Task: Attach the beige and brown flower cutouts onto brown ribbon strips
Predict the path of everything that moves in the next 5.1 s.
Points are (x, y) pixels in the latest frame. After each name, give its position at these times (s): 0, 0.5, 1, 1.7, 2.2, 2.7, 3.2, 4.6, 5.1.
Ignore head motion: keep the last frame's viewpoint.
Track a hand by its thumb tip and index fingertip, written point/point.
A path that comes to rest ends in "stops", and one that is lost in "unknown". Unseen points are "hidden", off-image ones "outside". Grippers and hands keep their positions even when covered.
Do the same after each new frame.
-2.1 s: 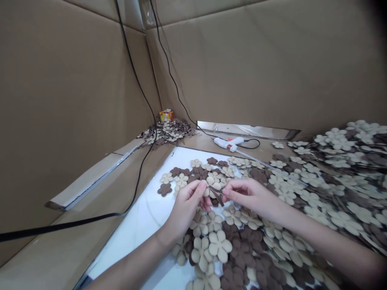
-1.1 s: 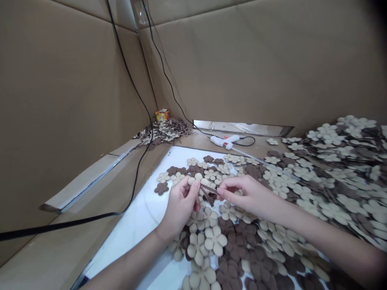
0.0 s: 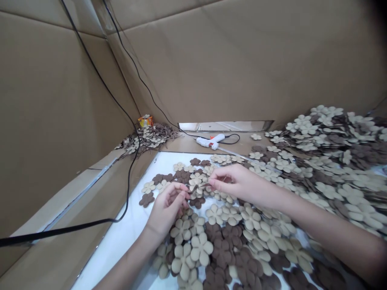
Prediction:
white hot glue gun: (210, 143) (210, 143) (210, 143) (210, 143) (208, 143) (209, 138) (226, 148) (231, 177) (231, 178)
brown ribbon strip: (207, 190) (197, 209) (191, 204) (180, 205) (191, 211) (187, 211) (175, 213) hidden hidden
left hand: (187, 190)/(185, 190) (189, 193)/(205, 214) (186, 193)/(194, 203) (180, 191)/(179, 199) (185, 207)/(191, 211) (184, 202)/(192, 212) (179, 194)/(181, 195) (192, 197)/(197, 195) (193, 197)/(198, 193)
right hand: (211, 183)/(213, 193) (204, 193)/(202, 203) (206, 207)/(208, 218) (222, 170)/(218, 170) (217, 144)/(211, 137) (217, 136)/(213, 134) (225, 156)/(229, 156) (236, 175)/(231, 175) (235, 174)/(231, 175)

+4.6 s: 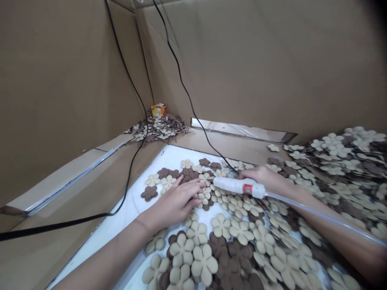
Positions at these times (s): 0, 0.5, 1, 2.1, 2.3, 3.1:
white hot glue gun: (243, 187) (243, 188) (242, 188) (241, 179) (240, 178) hidden
left hand: (199, 201)/(205, 200) (200, 201)/(205, 198) (201, 202)/(205, 197) (203, 201)/(211, 190) stops
right hand: (249, 186)/(242, 185) (247, 184)/(242, 184) (248, 186)/(242, 185) (244, 188)/(252, 189) (244, 187)/(250, 189) unknown

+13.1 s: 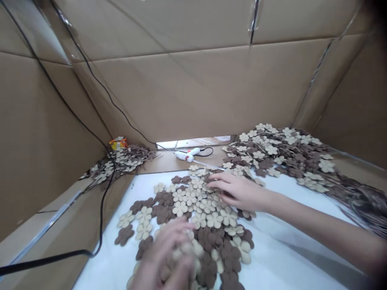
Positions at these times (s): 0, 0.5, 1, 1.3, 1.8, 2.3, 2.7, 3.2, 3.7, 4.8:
brown ribbon strip: hidden (143, 228) (131, 221) (124, 216) hidden hidden hidden hidden hidden hidden
beige flower cutout: hidden (144, 210) (150, 224) (124, 193) hidden hidden hidden hidden hidden hidden
brown ribbon strip: hidden hidden hidden hidden hidden hidden hidden hidden (194, 173) (197, 194)
right hand: (222, 194)/(209, 186) (185, 190)/(177, 180) (215, 200)/(202, 191) (256, 181)/(243, 180) (299, 192)/(288, 192) (328, 188)/(325, 185) (334, 197)/(343, 202) (315, 161)/(313, 165) (195, 166)/(199, 175) (195, 186)/(198, 189)

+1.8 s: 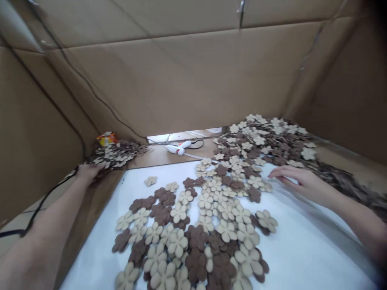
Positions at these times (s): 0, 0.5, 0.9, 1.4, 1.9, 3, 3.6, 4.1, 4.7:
brown ribbon strip: hidden hidden hidden hidden (179, 165) (182, 185) (184, 181) (183, 179) (188, 178)
left hand: (111, 159)/(106, 168) (141, 173)/(135, 177) (186, 199)/(182, 202) (184, 205)/(186, 200) (178, 171)/(182, 175) (187, 184)/(190, 182) (177, 173)/(183, 172) (188, 183)/(192, 186) (193, 188)/(196, 188)
right hand: (280, 179)/(271, 180) (308, 174)/(305, 172) (312, 182)/(320, 186) (289, 149)/(288, 153) (180, 159)/(185, 167) (179, 177)/(183, 180) (187, 168)/(190, 173) (185, 173)/(186, 174) (190, 164)/(198, 168)

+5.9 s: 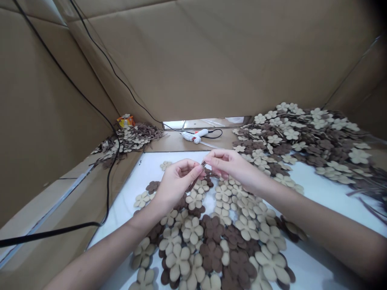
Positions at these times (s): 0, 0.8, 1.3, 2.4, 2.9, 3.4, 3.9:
left hand: (204, 166)/(202, 174) (206, 167)/(210, 172) (206, 168)/(208, 175) (204, 167)/(205, 176) (203, 167)/(203, 175) (196, 180)/(193, 186) (196, 185)/(192, 191)
right hand: (204, 161)/(207, 167) (205, 164)/(209, 168) (205, 165)/(209, 169) (203, 166)/(206, 169) (203, 163)/(206, 169) (207, 187)/(202, 179) (207, 190)/(206, 184)

